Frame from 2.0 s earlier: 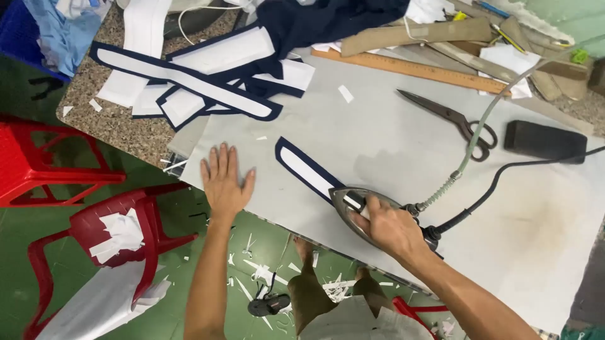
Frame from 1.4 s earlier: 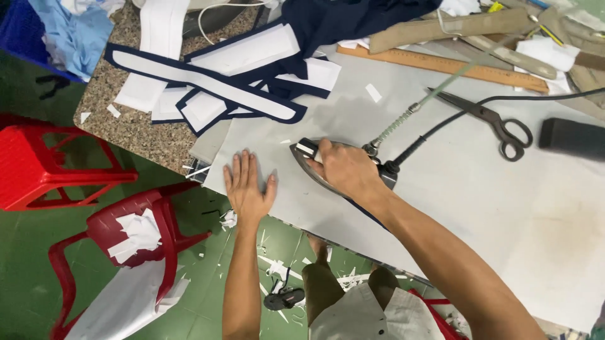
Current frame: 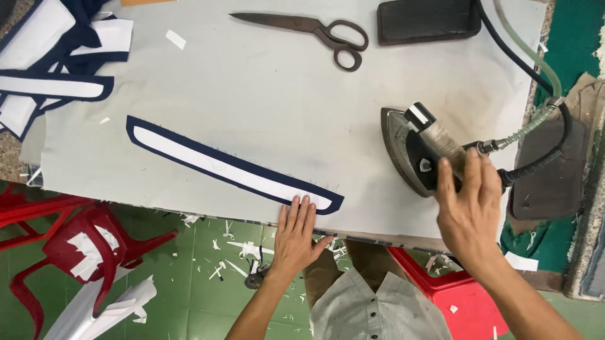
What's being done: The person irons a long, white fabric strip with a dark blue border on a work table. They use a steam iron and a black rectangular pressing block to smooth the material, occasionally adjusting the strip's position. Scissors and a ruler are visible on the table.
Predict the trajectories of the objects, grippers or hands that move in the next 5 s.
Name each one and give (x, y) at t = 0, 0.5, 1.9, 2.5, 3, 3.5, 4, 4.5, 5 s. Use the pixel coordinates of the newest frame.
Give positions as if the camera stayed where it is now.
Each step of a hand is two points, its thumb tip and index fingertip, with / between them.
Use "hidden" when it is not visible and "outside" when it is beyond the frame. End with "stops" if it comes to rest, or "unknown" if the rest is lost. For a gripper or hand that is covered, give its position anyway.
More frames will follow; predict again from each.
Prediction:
steam iron: (440, 156) (442, 157) (414, 184) (388, 209) (387, 207) (372, 201) stops
white fabric strip with navy border: (233, 170) (223, 168) (223, 164) (221, 165) (220, 166) (222, 166) (224, 167) stops
left hand: (335, 237)/(313, 202) (321, 216)/(322, 203) (327, 221)/(324, 207) (328, 223)/(327, 206) (310, 205)/(309, 190) (311, 220)/(306, 203) (200, 229)/(196, 224) (232, 205)/(231, 197) (271, 173)/(270, 167)
right hand: (450, 183)/(447, 158) (328, 217)/(328, 194) (391, 189)/(398, 149) (363, 221)/(368, 198) (361, 222)/(368, 197) (336, 217)/(347, 196) (339, 218)/(349, 196) (335, 221)/(345, 193) (337, 221)/(340, 191)

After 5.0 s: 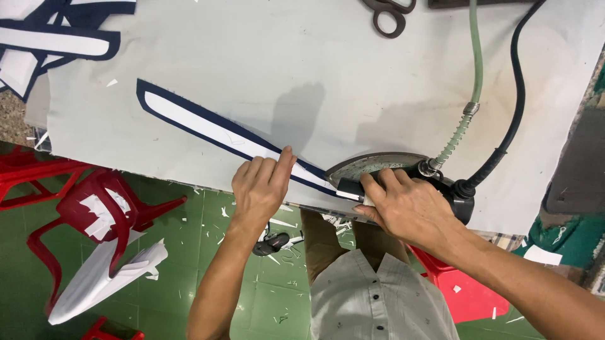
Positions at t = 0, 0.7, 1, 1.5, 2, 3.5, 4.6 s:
steam iron: (399, 187) (393, 179) (367, 166) (354, 162) (347, 167) (345, 164) (304, 144)
white fabric strip with navy border: (244, 144) (244, 146) (239, 145) (239, 146) (238, 143) (238, 144) (228, 148)
left hand: (293, 155)/(292, 148) (305, 186)/(299, 157) (296, 190)/(292, 163) (292, 190)/(286, 164) (170, 161)/(164, 156) (273, 160)/(267, 138) (255, 168)/(247, 150)
right hand: (359, 209)/(365, 178) (369, 191)/(372, 167) (344, 181)/(344, 158) (334, 171)/(336, 153) (328, 179)/(327, 161) (313, 189)/(316, 154) (272, 160)/(290, 137)

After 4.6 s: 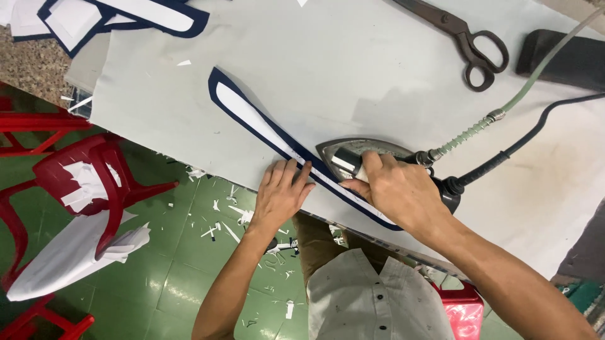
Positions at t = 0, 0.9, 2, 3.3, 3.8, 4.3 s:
steam iron: (388, 175) (374, 174) (363, 164) (366, 164) (366, 166) (350, 151)
left hand: (315, 183)/(311, 163) (246, 145)/(239, 133) (295, 165)/(292, 147) unknown
right hand: (351, 183)/(371, 164) (339, 184)/(358, 168) (329, 166)/(341, 148) (331, 170)/(338, 148) (328, 168)/(337, 151) (306, 150)/(321, 137)

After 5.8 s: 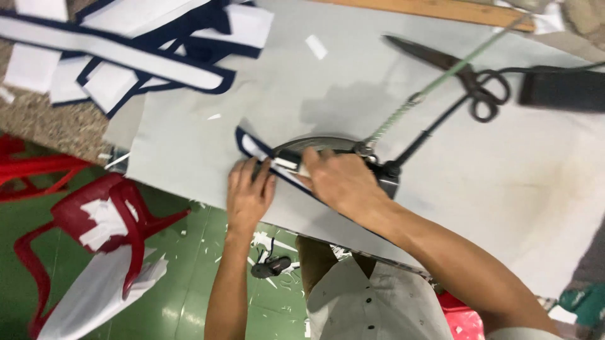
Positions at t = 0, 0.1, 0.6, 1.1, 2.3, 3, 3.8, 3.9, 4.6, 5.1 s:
steam iron: (336, 166) (328, 166) (317, 166) (317, 166) (340, 169) (332, 161) (327, 156) (326, 156) (317, 144) (309, 137)
white fabric strip with navy border: (304, 186) (280, 169) (337, 204) (337, 204) (328, 200) (322, 198) (322, 198) (322, 198) (324, 197) (318, 195)
black rectangular pressing block: (563, 89) (563, 89) (580, 92) (511, 162) (380, 224) stops
left hand: (272, 174)/(268, 159) (268, 176)/(262, 158) (266, 173)/(246, 158) (266, 173)/(246, 158) (269, 168)/(265, 150) (258, 158)/(258, 140) (250, 152)/(251, 139) (249, 151)/(249, 134) (259, 171)/(251, 144) (261, 173)/(250, 146)
right hand: (297, 182)/(313, 165) (298, 184)/(312, 163) (519, 122)/(560, 97) (480, 180)/(496, 146) (310, 182)/(306, 151) (296, 167)/(301, 147) (288, 159)/(295, 142) (288, 159)/(295, 142) (266, 152)/(282, 127) (255, 147)/(269, 123)

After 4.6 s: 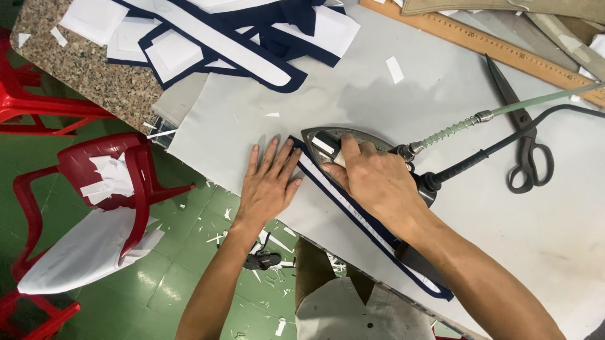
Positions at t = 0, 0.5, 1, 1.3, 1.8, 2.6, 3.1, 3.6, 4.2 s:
steam iron: (369, 165) (362, 156) (350, 151) (346, 146) (346, 142) (348, 146) (350, 150) (351, 149) (341, 145)
black rectangular pressing block: (421, 261) (421, 261) (421, 261) (432, 272) (423, 272) (198, 119) stops
left hand: (302, 178)/(301, 148) (304, 180)/(299, 150) (309, 206)/(305, 185) (439, 286)/(438, 259) (417, 265)/(441, 263) (224, 130)/(190, 112) (218, 125)/(188, 109) (219, 126)/(188, 109) (225, 130)/(188, 109)
right hand: (329, 167)/(348, 144) (317, 158)/(335, 136) (305, 157)/(326, 141) (299, 155)/(322, 140) (298, 153)/(325, 135) (305, 156)/(324, 140) (304, 159)/(318, 131) (305, 159)/(326, 139) (293, 155)/(315, 140)

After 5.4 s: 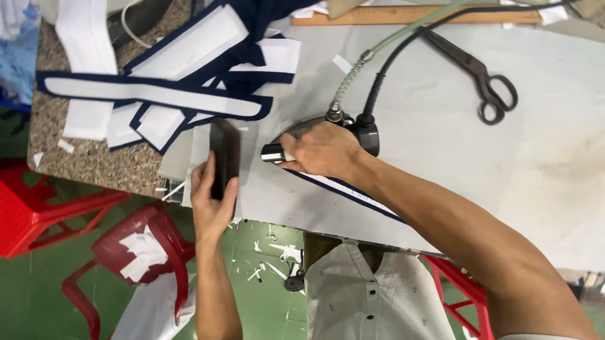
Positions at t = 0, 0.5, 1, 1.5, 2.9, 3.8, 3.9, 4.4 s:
steam iron: (323, 144) (426, 182) (471, 195) (454, 188) (417, 181) (389, 171) (389, 170) (378, 163)
black rectangular pressing block: (224, 159) (321, 155) (306, 153) (296, 146) (250, 148) (216, 146) (217, 152) (215, 157)
left hand: (234, 181)/(212, 155) (313, 171)/(328, 142) (291, 174)/(306, 139) (374, 213)/(366, 192) (262, 161)/(242, 141) (234, 160)/(205, 156) (253, 167)/(227, 161) (320, 183)/(304, 169)
right hand: (283, 167)/(297, 148) (386, 204)/(399, 183) (431, 209)/(441, 187) (417, 203)/(421, 178) (385, 194)/(393, 170) (357, 180)/(367, 158) (357, 182)/(366, 158) (347, 177)/(355, 154)

